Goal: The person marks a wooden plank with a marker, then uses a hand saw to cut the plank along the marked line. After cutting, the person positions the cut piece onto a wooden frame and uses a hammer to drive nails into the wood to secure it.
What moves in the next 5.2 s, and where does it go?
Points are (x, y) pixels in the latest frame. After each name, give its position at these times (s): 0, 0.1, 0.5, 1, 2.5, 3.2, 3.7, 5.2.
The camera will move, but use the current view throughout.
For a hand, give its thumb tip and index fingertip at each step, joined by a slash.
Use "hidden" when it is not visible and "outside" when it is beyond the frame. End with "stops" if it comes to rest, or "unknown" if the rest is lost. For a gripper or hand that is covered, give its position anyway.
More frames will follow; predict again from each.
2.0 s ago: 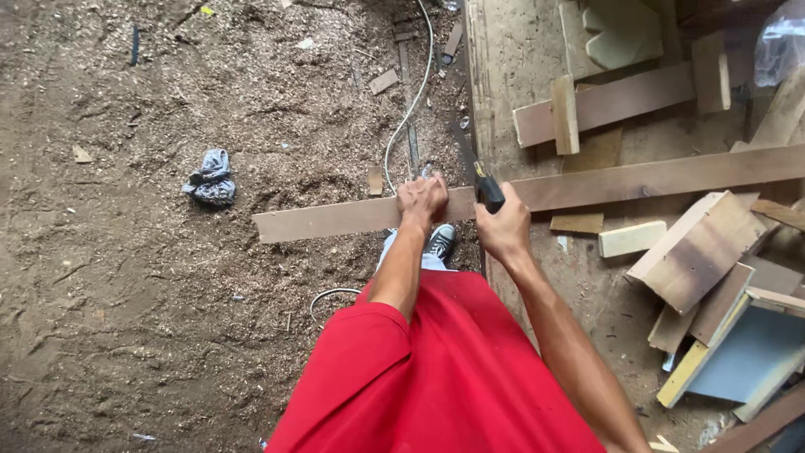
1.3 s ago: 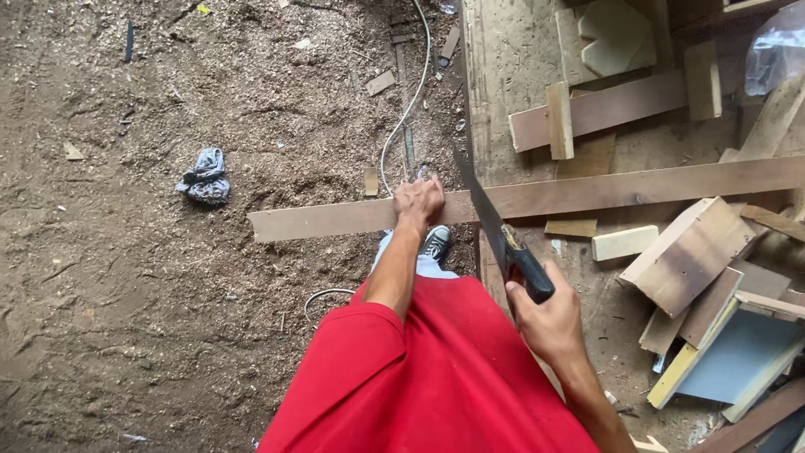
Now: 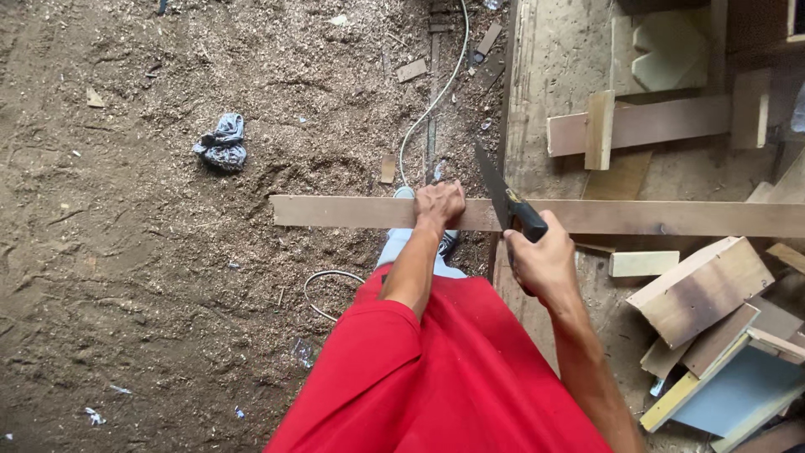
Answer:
hand saw with black handle: (507, 205) (514, 219) (510, 235) (506, 197) (510, 183) (523, 225) (523, 238) (506, 151)
long brown wooden plank: (657, 218) (664, 221) (659, 220) (668, 222) (671, 217) (671, 216) (661, 214) (664, 202)
right hand: (509, 233)/(524, 235) (520, 245)/(536, 248) (513, 272)/(524, 274) (498, 224)/(510, 222) (505, 214)/(515, 211) (522, 264)/(537, 273) (521, 282)/(535, 296) (515, 183)/(523, 181)

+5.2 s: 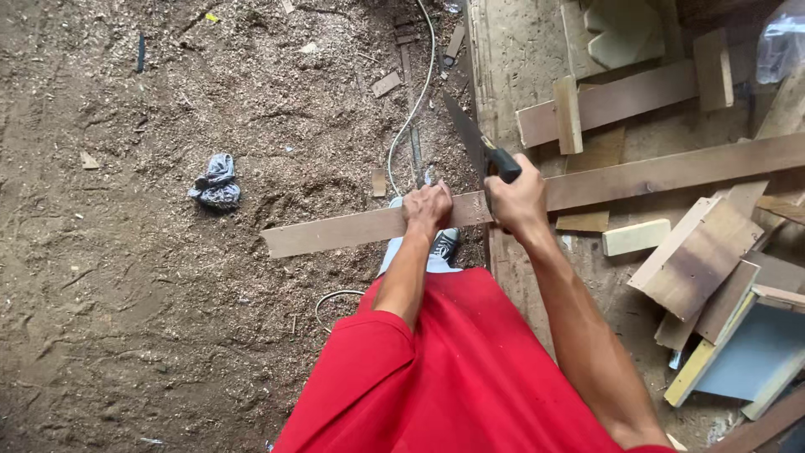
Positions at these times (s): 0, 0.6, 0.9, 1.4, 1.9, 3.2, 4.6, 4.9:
hand saw with black handle: (482, 151) (502, 214) (503, 221) (483, 182) (501, 234) (512, 244) (495, 218) (480, 173)
long brown wooden plank: (650, 175) (662, 183) (653, 187) (656, 175) (657, 194) (653, 189) stops
right hand: (495, 180)/(503, 177) (511, 256)/(523, 256) (517, 266)/(526, 269) (486, 218)/(494, 215) (506, 266)/(521, 276) (527, 283)/(540, 300) (508, 253)/(515, 256) (486, 193)/(495, 197)

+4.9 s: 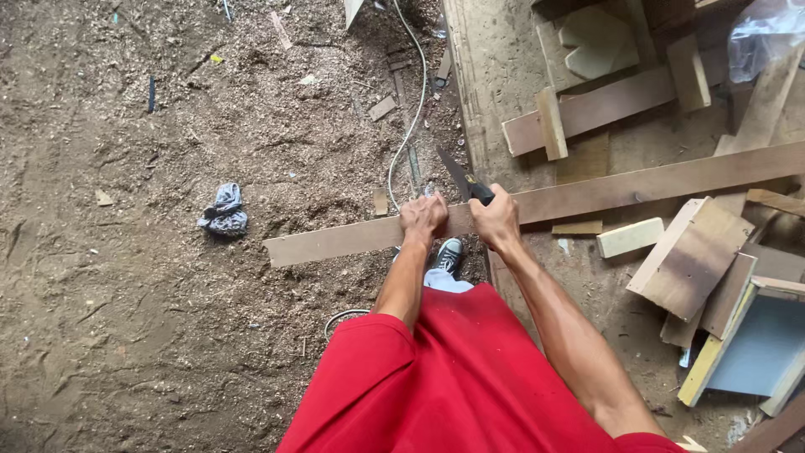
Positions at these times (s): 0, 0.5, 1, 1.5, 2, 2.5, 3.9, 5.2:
hand saw with black handle: (468, 184) (491, 220) (488, 220) (471, 203) (472, 204) (473, 197) (472, 210) (480, 213)
long brown wooden plank: (643, 185) (645, 188) (642, 190) (639, 192) (629, 195) (636, 192) (639, 197) (641, 198)
right hand: (475, 202)/(484, 206) (505, 249)/(517, 257) (504, 255)/(509, 258) (482, 231)/(492, 232) (479, 221)/(487, 224) (468, 203)/(482, 224) (477, 232)/(490, 234) (485, 238)/(494, 243)

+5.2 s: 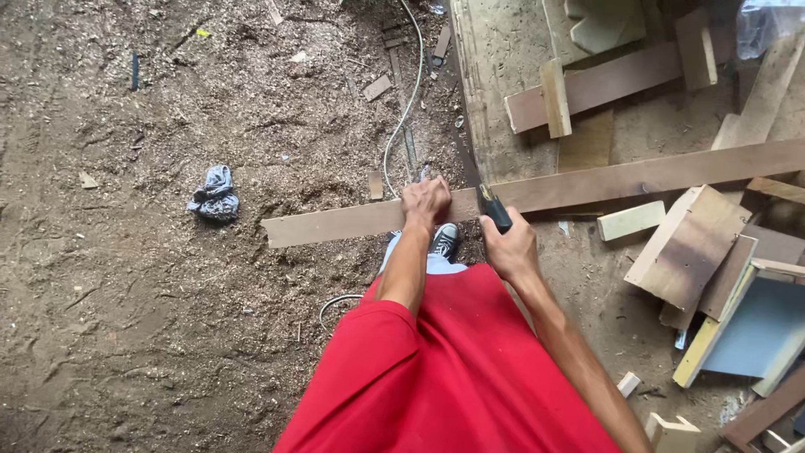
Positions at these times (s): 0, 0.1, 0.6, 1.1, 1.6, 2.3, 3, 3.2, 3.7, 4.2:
hand saw with black handle: (481, 191) (487, 204) (480, 192) (483, 235) (470, 188) (480, 190) (487, 200) (482, 189) (495, 213) (476, 185)
right hand: (485, 217)/(494, 222) (495, 235)/(501, 239) (482, 222)/(488, 227) (495, 270)/(505, 277) (477, 194)/(487, 202) (479, 200)/(487, 210) (496, 219)/(502, 229) (483, 185)/(484, 193) (508, 231)/(513, 239) (489, 204)/(495, 204)

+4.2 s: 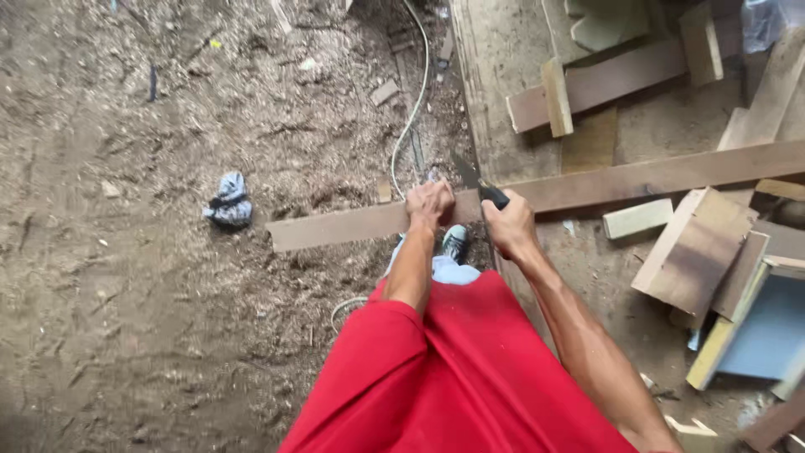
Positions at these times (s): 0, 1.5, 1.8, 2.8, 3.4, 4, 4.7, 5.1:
hand saw with black handle: (478, 186) (494, 214) (491, 216) (489, 206) (492, 188) (484, 176) (492, 173) (490, 186)
short wooden plank piece with notched end: (375, 221) (371, 213) (374, 223) (373, 210) (371, 190) (361, 195) (364, 229) (365, 222)
long brown wooden plank: (648, 177) (655, 169) (656, 178) (651, 180) (655, 168) stops
left hand: (441, 187)/(443, 184) (438, 185)/(439, 190) (443, 185)/(439, 196) (441, 184)/(437, 184) (438, 157)/(433, 163) (444, 161)/(441, 166) (431, 179)/(430, 189) (432, 175)/(431, 184)
right hand: (491, 205)/(497, 205) (506, 227)/(513, 237) (498, 230)/(506, 240) (499, 222)/(508, 231) (500, 209)/(507, 218) (487, 206)/(495, 211) (505, 234)/(509, 235) (502, 249)/(507, 249)

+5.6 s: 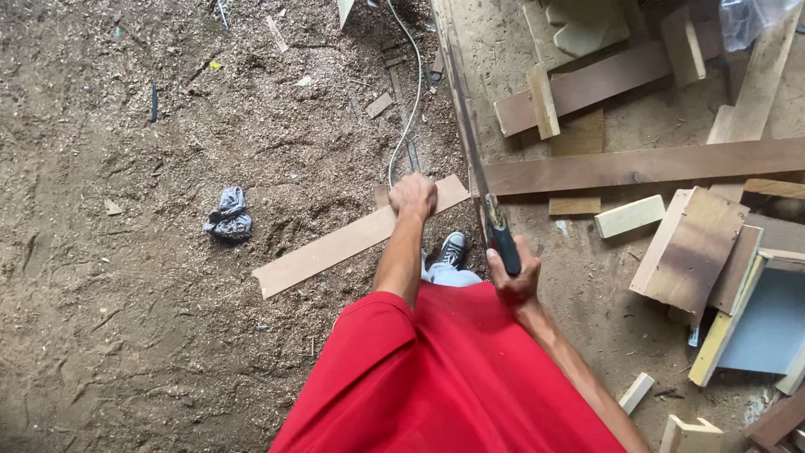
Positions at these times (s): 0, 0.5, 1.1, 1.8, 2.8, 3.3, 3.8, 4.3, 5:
hand saw with black handle: (482, 180) (479, 194) (470, 191) (466, 198) (540, 158) (579, 139) (579, 139) (579, 139) (545, 168)
short wooden plank piece with notched end: (361, 234) (361, 233) (362, 236) (348, 236) (456, 219) (457, 222) (429, 226) (436, 220) (435, 212)
left hand: (422, 182)/(421, 189) (421, 182)/(421, 189) (424, 186)/(422, 194) (401, 182)/(400, 188) (481, 171)/(477, 190) (479, 175)/(466, 203) (468, 167)/(452, 192) (474, 169)/(476, 186) (452, 185)/(452, 189)
right hand: (495, 250)/(501, 250) (497, 258)/(501, 255) (492, 251)/(496, 253) (486, 258)/(492, 257) (559, 250)/(561, 233) (531, 193)/(542, 189) (540, 183)/(549, 176) (565, 152)/(555, 157) (541, 244)/(567, 237)

